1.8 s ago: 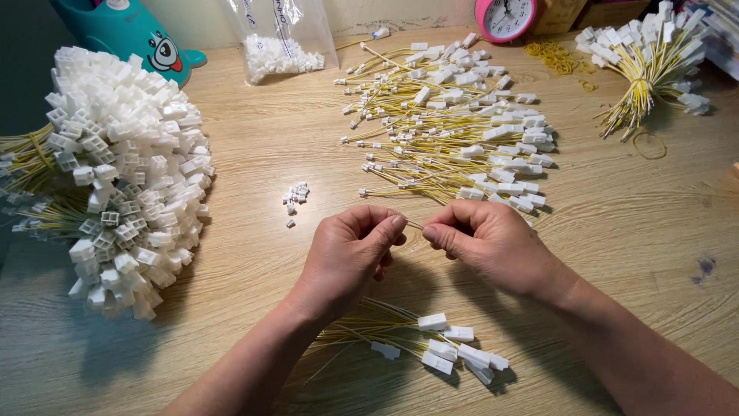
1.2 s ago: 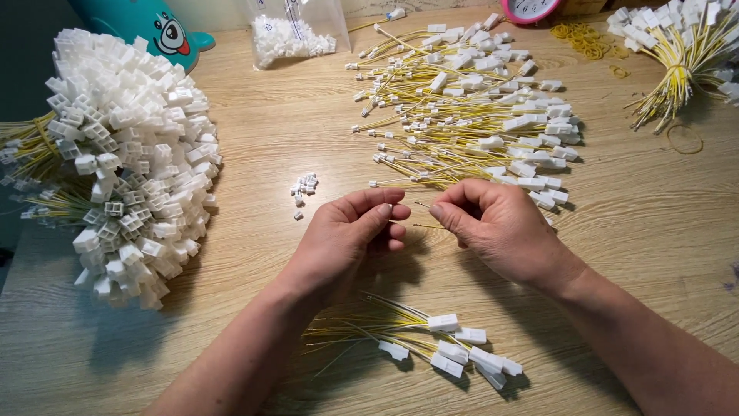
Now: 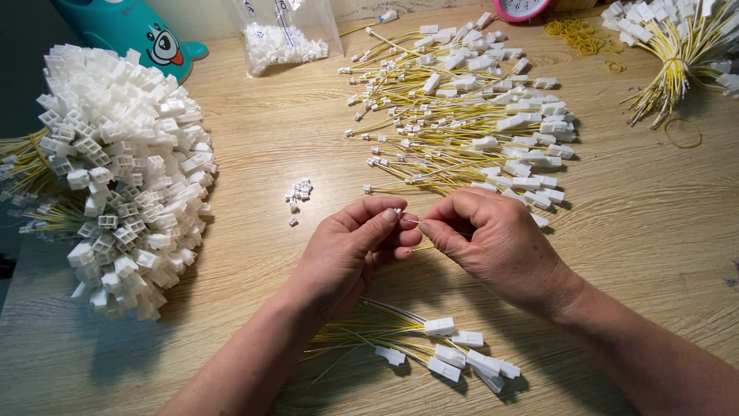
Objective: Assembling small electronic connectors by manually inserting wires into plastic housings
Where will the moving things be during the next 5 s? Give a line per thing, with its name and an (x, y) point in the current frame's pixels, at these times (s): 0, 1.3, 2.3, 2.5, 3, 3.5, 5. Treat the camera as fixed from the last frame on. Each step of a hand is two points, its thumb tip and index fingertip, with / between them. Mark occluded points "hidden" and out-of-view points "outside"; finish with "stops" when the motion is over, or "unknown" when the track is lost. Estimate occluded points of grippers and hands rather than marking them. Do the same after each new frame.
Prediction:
tiny white connector housing: (398, 211) (406, 216) (408, 224) (407, 224) (410, 229) (413, 233) (396, 217)
left hand: (394, 213)/(405, 205) (396, 213)/(406, 214) (406, 222)/(408, 219) (405, 222)/(406, 217) (409, 230)/(410, 220) (413, 235)/(412, 227) (391, 218)/(390, 204)
right hand: (426, 223)/(426, 226) (431, 217)/(433, 221) (432, 224)/(434, 233) (433, 226)/(435, 235) (432, 229)/(433, 237) (434, 226)/(434, 237) (417, 235)/(415, 235)

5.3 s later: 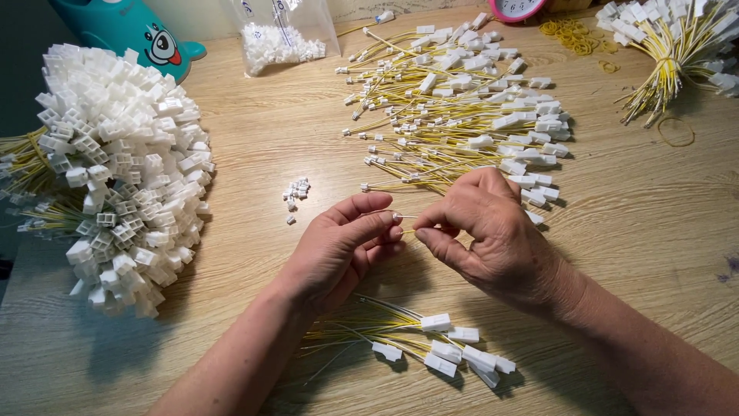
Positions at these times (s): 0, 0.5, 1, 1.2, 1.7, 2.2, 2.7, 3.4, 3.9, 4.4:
yellow and white wire pair with white plug: (416, 224) (420, 220) (419, 222) (419, 222) (419, 223) (420, 221) (421, 220) (417, 222) (429, 190) (429, 190)
yellow and white wire pair with white plug: (401, 324) (401, 324) (401, 324) (401, 324) (401, 324) (401, 324) (401, 324) (401, 324) (401, 324) (412, 287)
left hand: (392, 218)/(387, 202) (396, 221)/(393, 205) (396, 222)/(393, 207) (396, 222)/(394, 207) (397, 226)/(395, 208) (397, 227)/(396, 208) (396, 225)/(393, 208) (398, 225)/(396, 207) (377, 195)/(372, 169) (360, 187)/(365, 168)
right hand: (419, 235)/(419, 230) (422, 220)/(428, 227) (421, 213)/(431, 227) (422, 215)/(432, 230) (422, 216)/(433, 227) (423, 214)/(433, 228) (423, 212)/(432, 223) (417, 219)/(423, 225) (422, 239)/(419, 221) (446, 297)/(445, 290)

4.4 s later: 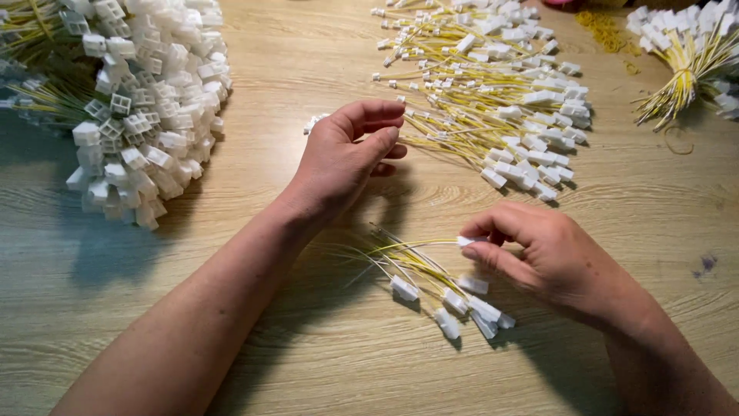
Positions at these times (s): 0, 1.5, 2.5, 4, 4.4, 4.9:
yellow and white wire pair with white plug: (427, 242) (429, 160) (421, 150) (421, 173) stops
left hand: (397, 130)/(404, 111) (409, 121)/(410, 128) (415, 136)/(417, 134) (375, 163)/(366, 162) (409, 175)/(414, 171) (413, 161)/(410, 162)
right hand: (469, 250)/(466, 245) (479, 164)/(467, 176) (428, 153)/(426, 162) (428, 177)/(441, 188) (435, 171)/(447, 186) (433, 176)/(437, 179)

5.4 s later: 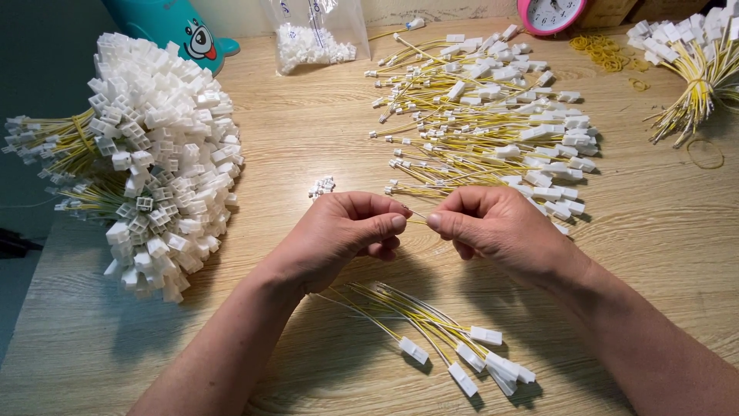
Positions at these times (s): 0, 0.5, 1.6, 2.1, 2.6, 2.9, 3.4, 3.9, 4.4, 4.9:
tiny white connector housing: hidden hidden (396, 208) (401, 212) (403, 214) (402, 211) (403, 217) (405, 223) stops
left hand: (407, 221)/(408, 216) (407, 222)/(405, 219) (396, 210)/(406, 197) (396, 212)/(403, 204) (397, 212)/(406, 206) (397, 208)/(406, 211) (399, 212)/(407, 220) (400, 219)/(405, 227) stops

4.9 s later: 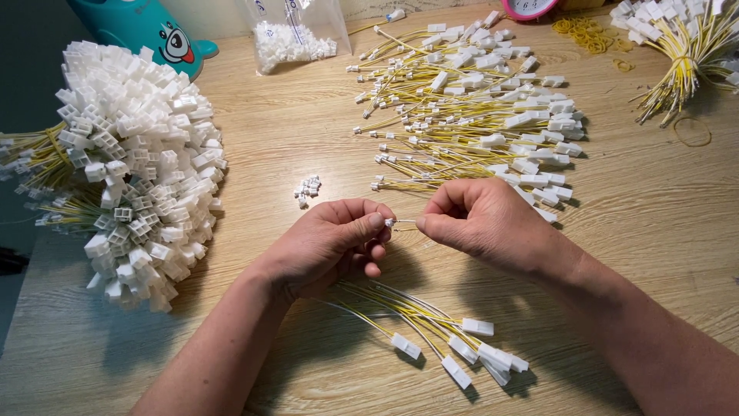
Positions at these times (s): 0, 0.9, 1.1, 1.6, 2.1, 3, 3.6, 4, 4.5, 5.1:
yellow and white wire pair with white plug: (412, 224) (415, 224) (414, 224) (411, 218) (408, 212) (396, 217) (406, 205) (409, 206) stops
tiny white connector housing: (389, 222) (396, 220) (399, 221) (399, 213) (397, 210) (381, 199) (388, 202) (391, 205) (394, 207) (397, 210)
left hand: (383, 214)/(392, 223) (393, 212)/(397, 220) (395, 216)/(400, 221) (393, 206)/(399, 212) (393, 207)/(400, 204) (373, 191)/(380, 188) (380, 194)/(389, 193) (383, 198)/(390, 195) (384, 200)/(392, 197) (388, 203)/(393, 200)
right hand: (420, 227)/(424, 229) (421, 227)/(423, 229) (420, 226)/(422, 229) (419, 224)/(417, 226) (405, 214)/(404, 205) (401, 226)/(400, 223) (413, 207)/(416, 212) (412, 205)/(419, 214) stops

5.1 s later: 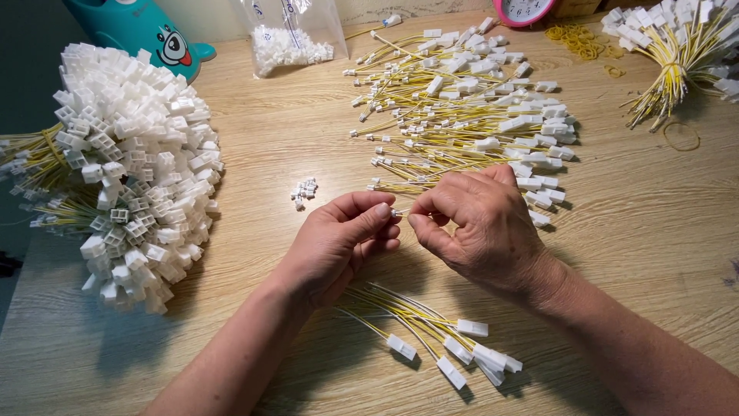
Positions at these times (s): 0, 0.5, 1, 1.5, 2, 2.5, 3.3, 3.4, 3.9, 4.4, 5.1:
yellow and white wire pair with white plug: (408, 214) (403, 211) (433, 201) (430, 214) hidden hidden hidden hidden hidden hidden hidden
yellow and white wire pair with white plug: (360, 320) (360, 320) (360, 320) (360, 320) (361, 288) (406, 216) (397, 220) (391, 215) (402, 225) (401, 231) (416, 232)
left hand: (386, 206)/(390, 203) (387, 202)/(392, 198) (381, 208)/(388, 191) (404, 230)/(417, 228) (362, 196)/(379, 190) (431, 221)/(433, 208) (382, 205)/(389, 211) (383, 203)/(386, 209) (319, 211)/(294, 173) (307, 205)/(303, 196) (393, 236)/(397, 229)
right hand: (410, 213)/(417, 220) (406, 209)/(413, 216) (447, 213)/(448, 191) (452, 354)/(451, 317) (410, 334)/(429, 333) (441, 262)/(437, 278) (404, 231)/(405, 236) (397, 224)/(398, 227) (413, 225)/(415, 232) (413, 231)/(415, 238) (426, 235)/(428, 239)

